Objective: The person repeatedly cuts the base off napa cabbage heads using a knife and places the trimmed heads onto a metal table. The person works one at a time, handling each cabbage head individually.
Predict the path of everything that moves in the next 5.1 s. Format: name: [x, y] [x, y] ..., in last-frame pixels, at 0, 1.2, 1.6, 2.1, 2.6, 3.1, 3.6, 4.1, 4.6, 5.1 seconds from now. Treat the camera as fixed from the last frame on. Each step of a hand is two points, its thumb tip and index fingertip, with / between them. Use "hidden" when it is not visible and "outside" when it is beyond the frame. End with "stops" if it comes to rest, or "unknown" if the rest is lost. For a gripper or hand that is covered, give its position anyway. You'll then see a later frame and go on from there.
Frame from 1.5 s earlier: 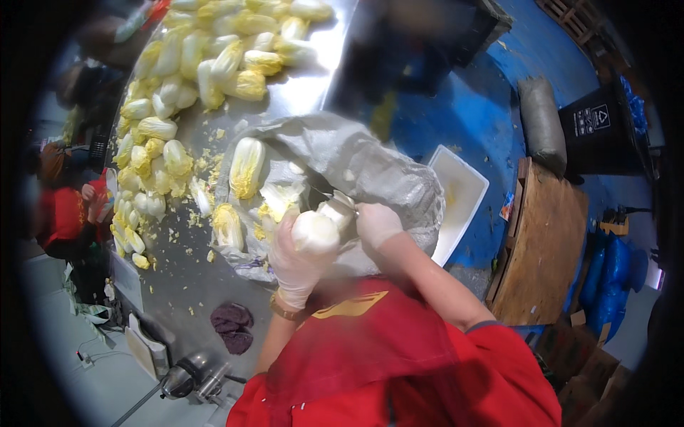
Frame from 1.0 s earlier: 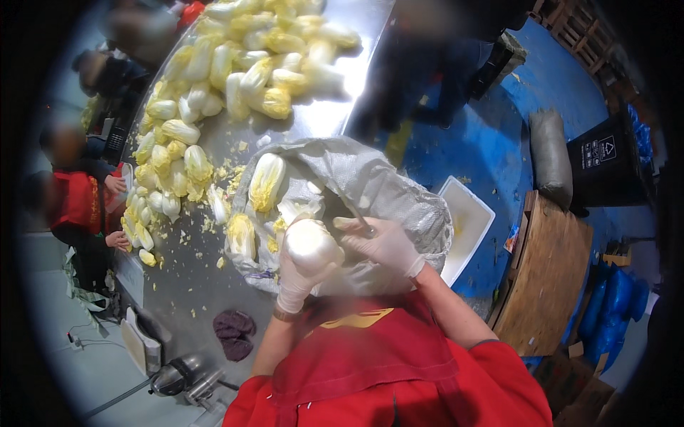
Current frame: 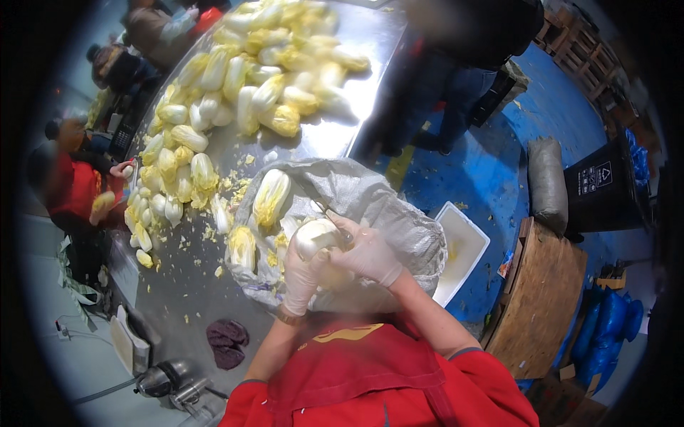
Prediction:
knife: [329, 218] [389, 206] [363, 208] [362, 218] [369, 217] [361, 226] [341, 221] [341, 218] [360, 234] [351, 232]
napa cabbage head: [321, 248] [311, 243] [316, 243] [328, 260] [333, 255] [322, 236] [322, 247] [319, 253] [321, 259] [306, 244]
left hand: [332, 249]/[313, 223] [318, 238]/[300, 226] [294, 233]/[293, 219] [300, 242]/[321, 229] [314, 226]/[327, 217] [333, 240]/[313, 217] [308, 251]/[323, 229] [320, 260]/[326, 233] [294, 250]/[317, 230] [278, 232]/[296, 220]
right hand: [330, 251]/[333, 217] [370, 233]/[370, 218] [345, 243]/[344, 217] [342, 253]/[338, 242] [349, 248]/[346, 254] [339, 250]/[347, 239] [328, 258]/[335, 228] [331, 264]/[335, 237] [341, 258]/[344, 237] [339, 266]/[352, 229]

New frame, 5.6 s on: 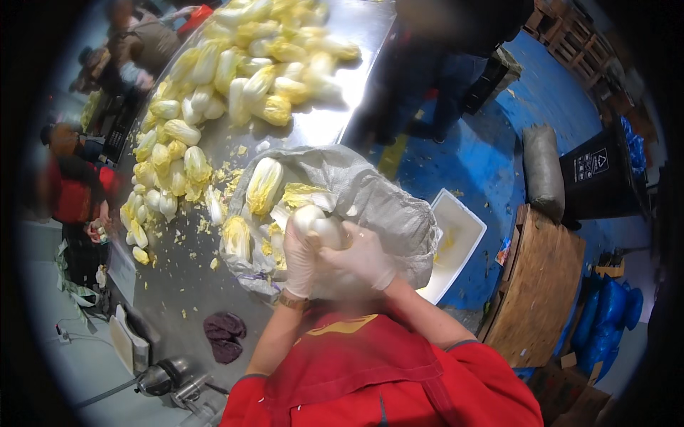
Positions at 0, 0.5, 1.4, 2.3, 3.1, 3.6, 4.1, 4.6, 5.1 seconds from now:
knife: [335, 213] [323, 210] [357, 217] [328, 206] [327, 203] [329, 249] [307, 220] [326, 228] [328, 196]
napa cabbage head: [315, 230] [312, 231] [293, 228] [313, 234] [314, 233] [302, 232] [296, 228] [295, 231] [290, 235]
left hand: [313, 234]/[309, 208] [290, 221]/[304, 205] [256, 223]/[278, 205] [291, 224]/[309, 211] [304, 229]/[309, 214] [271, 219]/[295, 210] [276, 215]/[289, 205] [261, 221]/[299, 207] [282, 218]/[300, 215]
right hand: [316, 252]/[330, 234] [318, 251]/[334, 221] [338, 245]/[348, 213] [316, 240]/[332, 219] [318, 242]/[332, 222] [315, 269]/[324, 257] [308, 259]/[315, 211] [312, 248]/[319, 227] [323, 240]/[315, 232]

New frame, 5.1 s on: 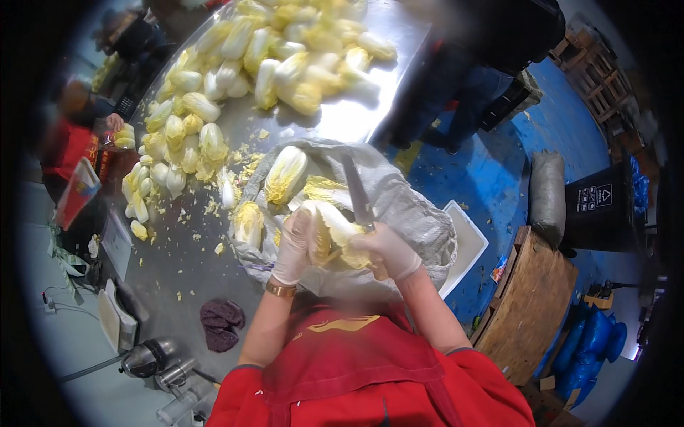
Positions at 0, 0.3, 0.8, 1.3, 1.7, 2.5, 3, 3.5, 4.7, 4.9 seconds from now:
knife: [358, 195] [371, 230] [379, 243] [383, 242] [364, 229] [316, 246] [342, 234] [358, 216] [345, 217] [353, 224]
napa cabbage head: [313, 231] [247, 225] [148, 207] stops
napa cabbage head: [291, 69] [291, 69] [291, 69] [282, 83] [306, 210] [315, 241] [320, 248] [317, 231] [317, 232] [314, 239]
left hand: [307, 212]/[323, 210] [248, 204]/[250, 198] [245, 107]/[226, 97] [276, 93]/[262, 79] [324, 228]/[310, 199] [325, 265]/[325, 239] [330, 268]/[315, 235] [329, 252]/[320, 217] [314, 231]/[317, 209] [284, 225]/[318, 214]
right hand: [349, 240]/[338, 230] [366, 250]/[375, 232] [369, 252]/[374, 242] [377, 252]/[379, 240] [370, 243]/[369, 221] [351, 265]/[344, 245] [354, 248]/[353, 252] [344, 234]/[348, 214] [333, 238]/[339, 225] [341, 235]/[348, 227]

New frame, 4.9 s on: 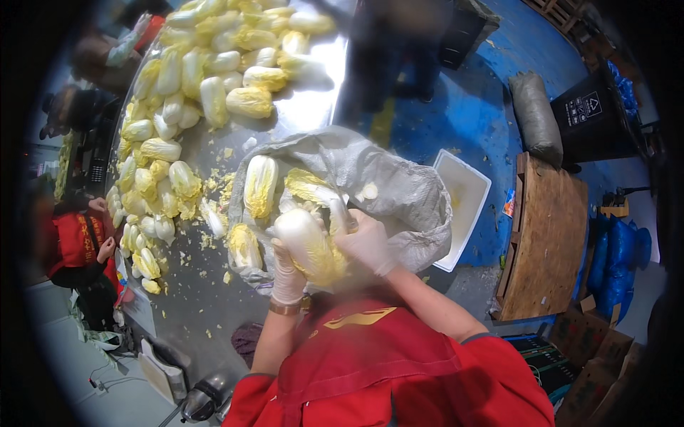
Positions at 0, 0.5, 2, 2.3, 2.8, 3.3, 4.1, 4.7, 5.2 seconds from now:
knife: [344, 213] [328, 201] [338, 208] [326, 201] [340, 199] [346, 200] [318, 206] [335, 206] [362, 203]
napa cabbage head: [308, 243] [319, 243] [325, 241] [320, 234] [295, 240] [292, 249] [316, 236] [322, 230] [295, 225]
left hand: [272, 243]/[304, 216] [302, 233]/[318, 215] [319, 231]/[324, 213] [331, 227]/[315, 209] [272, 227]/[300, 212] [263, 225]/[302, 210] [316, 234]/[317, 215] [321, 233]/[320, 207] [261, 212]/[290, 196]
right hand: [334, 229]/[340, 218] [331, 233]/[330, 224] [338, 234]/[339, 218] [338, 231]/[341, 213] [334, 226]/[341, 207] [356, 221]/[359, 209] [325, 244]/[333, 226] [328, 244]/[336, 229] [349, 233]/[353, 213]

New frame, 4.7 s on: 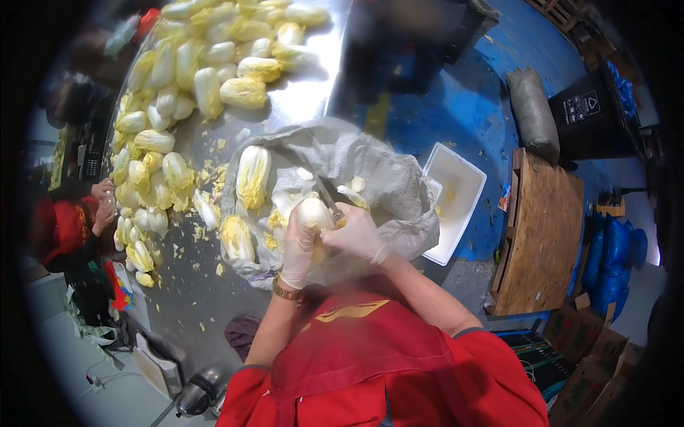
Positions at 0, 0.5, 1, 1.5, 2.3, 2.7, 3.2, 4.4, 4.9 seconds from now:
knife: [327, 197] [355, 194] [305, 205] [324, 198] [336, 197] [349, 200] [354, 193] [354, 202] [315, 246]
napa cabbage head: [314, 221] [286, 216] [287, 217] [294, 225] [277, 229] [195, 243] [136, 251] [154, 264] [154, 264]
napa cabbage head: [244, 93] [244, 93] [244, 93] [244, 93] [244, 93] [244, 93] [244, 93] [323, 221] [315, 234]
left hand: [313, 224]/[312, 198] [254, 203]/[283, 186] [266, 214]/[281, 195] [258, 212]/[289, 191] [252, 226]/[297, 202] [206, 227]/[208, 222] [152, 240]/[145, 248] [343, 239]/[338, 195] [333, 261]/[313, 215]
right hand: [320, 235]/[328, 221] [341, 224]/[345, 204] [308, 240]/[314, 219] [320, 242]/[319, 243] [339, 222]/[341, 207] [346, 227]/[347, 219] [354, 224]/[354, 218] [365, 225]/[365, 211] [356, 258]/[348, 240]

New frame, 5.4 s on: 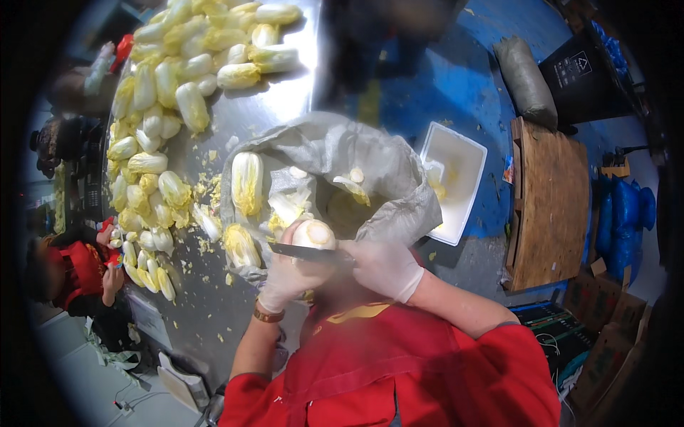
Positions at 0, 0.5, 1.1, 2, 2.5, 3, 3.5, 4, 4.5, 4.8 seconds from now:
knife: [308, 253] [307, 278] [344, 238] [349, 179] [327, 195] [372, 167] [341, 184] [335, 189] [336, 187] [346, 202]
napa cabbage head: [313, 243] [308, 270] [291, 280] [304, 236] [311, 229] [333, 216] [320, 220] [305, 232] [281, 227] [297, 232]
left hand: [328, 267]/[307, 222] [330, 295]/[302, 246] [316, 303]/[281, 253] [285, 239]/[291, 209] [306, 224]/[298, 207] [283, 216]/[269, 200] [314, 221]/[318, 193] [283, 240]/[305, 204] [265, 229]/[273, 218] [267, 236]/[297, 213]
right hand: [353, 259]/[345, 252] [351, 271]/[331, 261] [366, 256]/[359, 241] [328, 208]/[329, 190] [312, 224]/[312, 200] [349, 201]/[352, 201] [328, 225]/[329, 186] [324, 225]/[321, 203] [333, 207]/[340, 189] [339, 233]/[338, 219]

